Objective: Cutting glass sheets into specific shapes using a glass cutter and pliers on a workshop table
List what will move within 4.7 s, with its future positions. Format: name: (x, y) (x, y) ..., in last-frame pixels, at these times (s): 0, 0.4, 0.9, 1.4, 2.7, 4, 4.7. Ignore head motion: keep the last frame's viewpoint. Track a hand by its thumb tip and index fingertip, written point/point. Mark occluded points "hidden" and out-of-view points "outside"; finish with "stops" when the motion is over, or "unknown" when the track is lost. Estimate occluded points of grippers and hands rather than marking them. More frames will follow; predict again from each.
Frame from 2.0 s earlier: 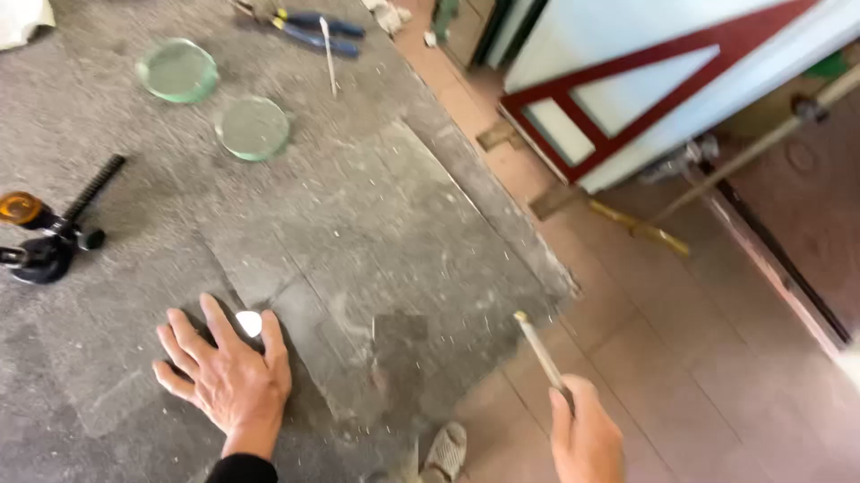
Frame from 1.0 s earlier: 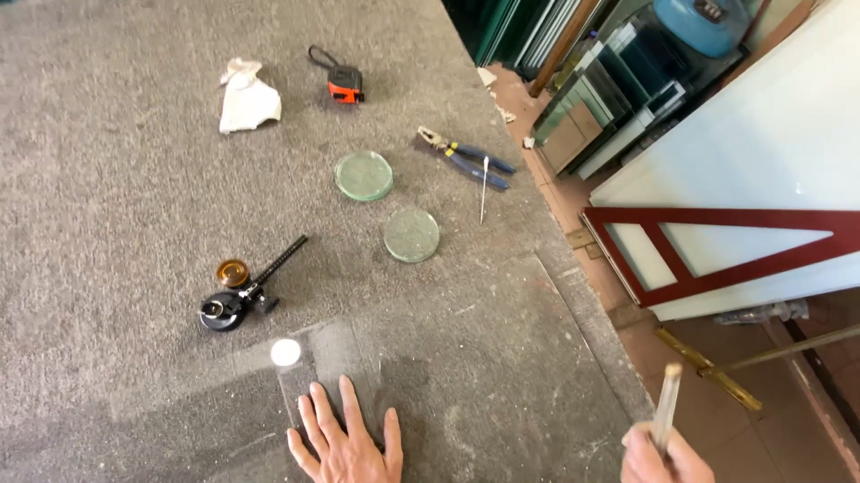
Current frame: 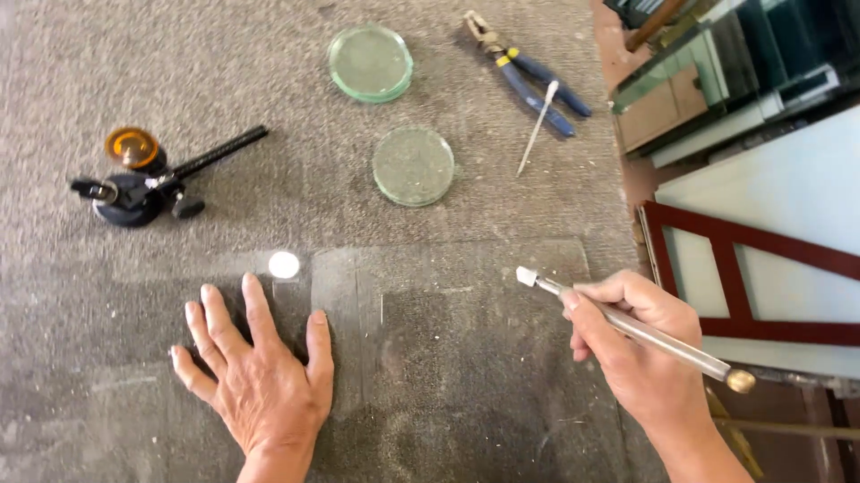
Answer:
brass-capped pen glass cutter: (637, 330) (571, 287) (563, 282) (556, 284) (568, 350) (587, 458) outside
right hand: (568, 300)/(567, 311) (515, 270)/(522, 283) (513, 260)/(522, 279) (510, 263)/(519, 288) (518, 323)/(527, 351) (533, 407)/(548, 442) (545, 468)/outside

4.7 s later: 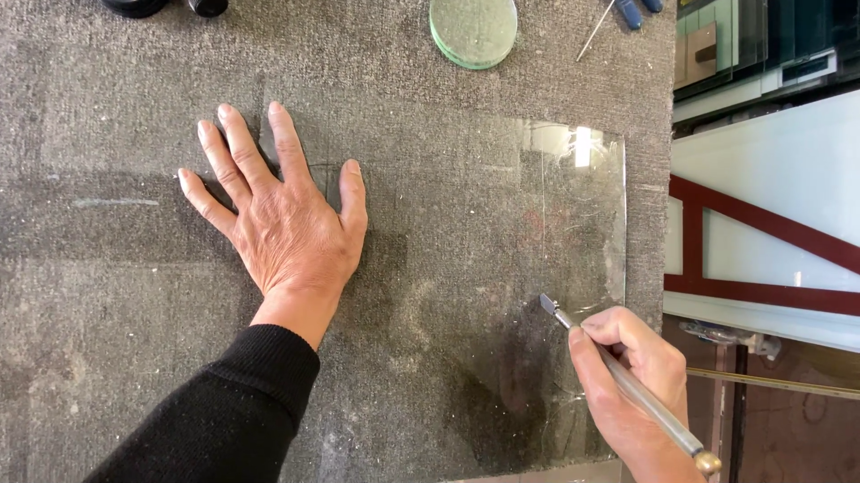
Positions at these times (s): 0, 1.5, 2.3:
brass-capped pen glass cutter: (628, 382) outside hidden
left hand: (351, 168)/(275, 109) (351, 172)/(275, 113) (390, 300)/(353, 277)
right hand: (575, 334)/(587, 364) (572, 454)/outside outside

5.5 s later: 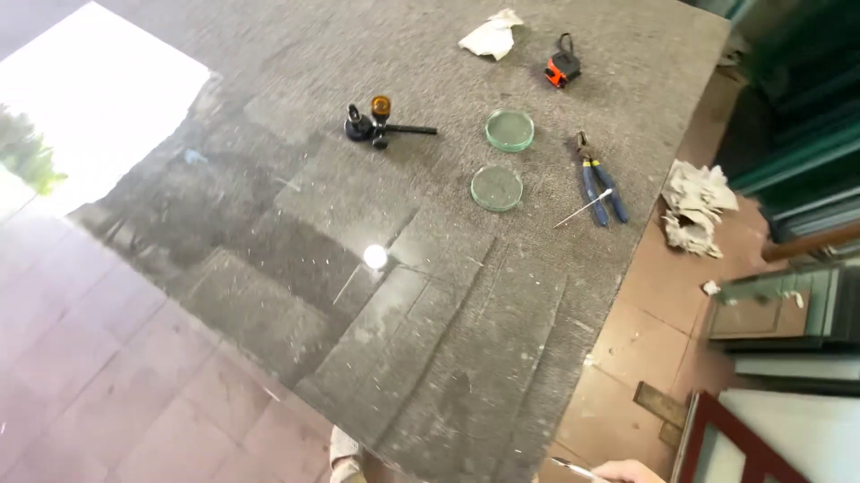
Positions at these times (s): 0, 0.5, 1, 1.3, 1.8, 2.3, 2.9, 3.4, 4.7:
brass-capped pen glass cutter: hidden hidden (679, 403) (628, 415) (569, 465) outside outside (485, 455) (515, 435)
long clear glass strip: (494, 378) (494, 378) (494, 378) (494, 378) outside (447, 477) (463, 461) (465, 459) (490, 414)

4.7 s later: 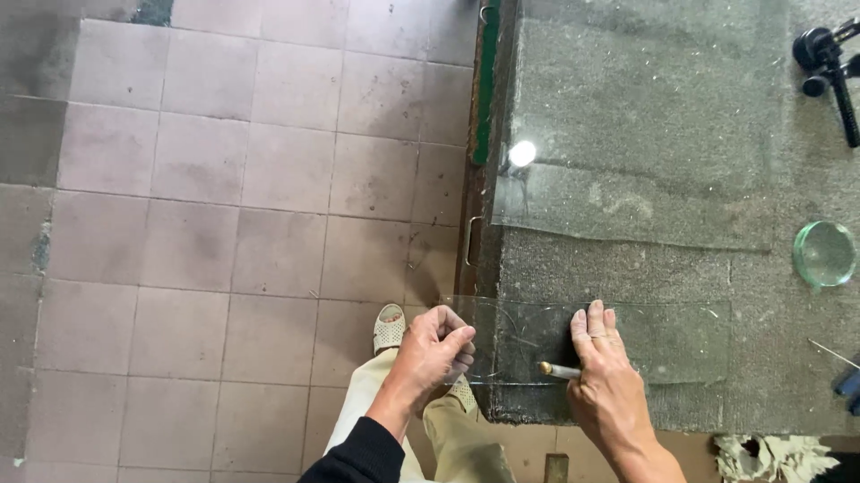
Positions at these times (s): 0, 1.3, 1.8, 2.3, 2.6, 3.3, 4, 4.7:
brass-capped pen glass cutter: (567, 373) outside outside outside outside outside outside outside
blue-handled pliers: (849, 384) (849, 384) (849, 384) (849, 384) (849, 384) (849, 384) (849, 384) outside
long white cotton swab: (836, 354) (836, 354) (836, 354) (836, 354) (836, 354) (836, 354) (836, 354) (825, 268)
long clear glass strip: (591, 342) (601, 351) (601, 351) (601, 351) (603, 350) (610, 326) (627, 322) (627, 322)
small glass square with scored circle: hidden (637, 428) (738, 400) (776, 375) stops
left hand: (470, 329)/(466, 337) (622, 443)/(618, 445) (733, 420)/(735, 424) (786, 387)/(752, 406) (701, 377)/(688, 353) (725, 387)/(720, 351) (836, 377)/outside (815, 319)/(823, 297)
right hand: (597, 372)/(579, 313) (682, 457)/(684, 479) outside outside outside outside outside outside

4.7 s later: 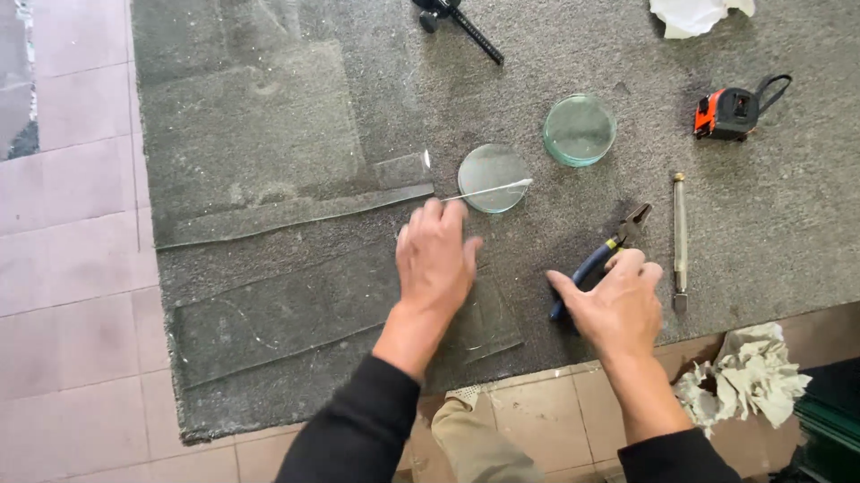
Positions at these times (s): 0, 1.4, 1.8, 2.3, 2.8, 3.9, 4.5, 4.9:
blue-handled pliers: (603, 258) (499, 456) (504, 446) (505, 444) (509, 446) (554, 422) (558, 409) (562, 420)
small glass square with scored circle: (484, 319) (494, 357) (494, 364) (498, 365) (506, 362) (514, 353) (510, 359) (512, 361)
left hand: (475, 246)/(461, 223) (489, 356)/(500, 293) (487, 361)/(502, 298) (489, 364)/(504, 300) (493, 364)/(507, 303) (494, 363)/(500, 322) (484, 376)/(514, 322) (486, 375)/(513, 325)
right hand: (554, 279)/(614, 271) outside outside outside outside (592, 475)/(574, 463) (604, 447)/(595, 446) (602, 464)/(597, 462)

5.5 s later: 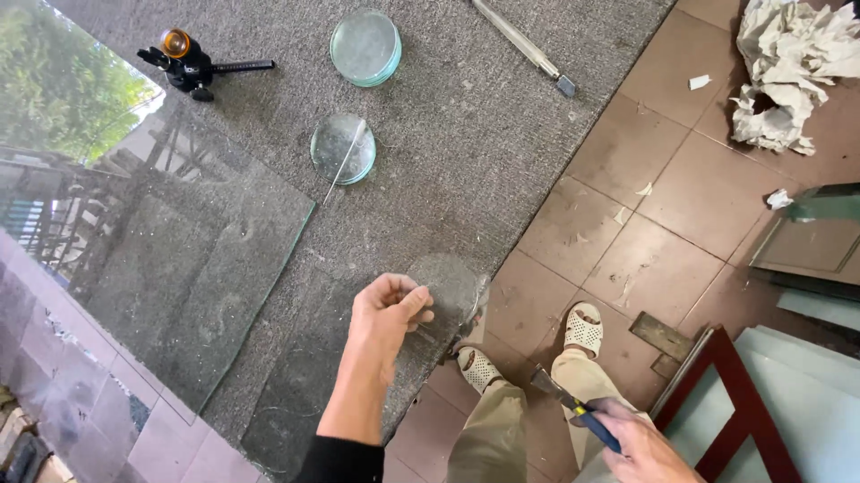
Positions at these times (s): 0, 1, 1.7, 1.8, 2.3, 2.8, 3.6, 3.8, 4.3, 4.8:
brass-capped pen glass cutter: (521, 42) (521, 42) (521, 42) (521, 42) (521, 42) (521, 42) (521, 42) (521, 42) (517, 149) (522, 229)
blue-handled pliers: (579, 408) (532, 374) (527, 368) (529, 372) (527, 368) (528, 374) (452, 143) (455, 136) stops
small glass square with scored circle: (443, 295) (432, 317) (425, 311) (427, 314) (425, 310) (428, 314) (429, 287) (413, 263) (403, 283) (398, 281)
left hand: (425, 293)/(421, 291) (435, 313)/(395, 292) (433, 309)/(397, 290) (434, 308)/(398, 292) (451, 316)/(400, 281) (452, 316)/(400, 281) (408, 292)/(403, 302) (391, 265)/(385, 278) (384, 277)/(330, 290) (395, 281)/(337, 282)
right hand: (611, 448)/(569, 417) (558, 400)/(561, 408) (561, 409)/(558, 408) (561, 408)/(559, 414) (556, 401)/(552, 402) (558, 412)/(545, 411) (483, 171)/(484, 148) (484, 63)/(521, 13) (484, 165)/(481, 169) (478, 234)/(478, 240)

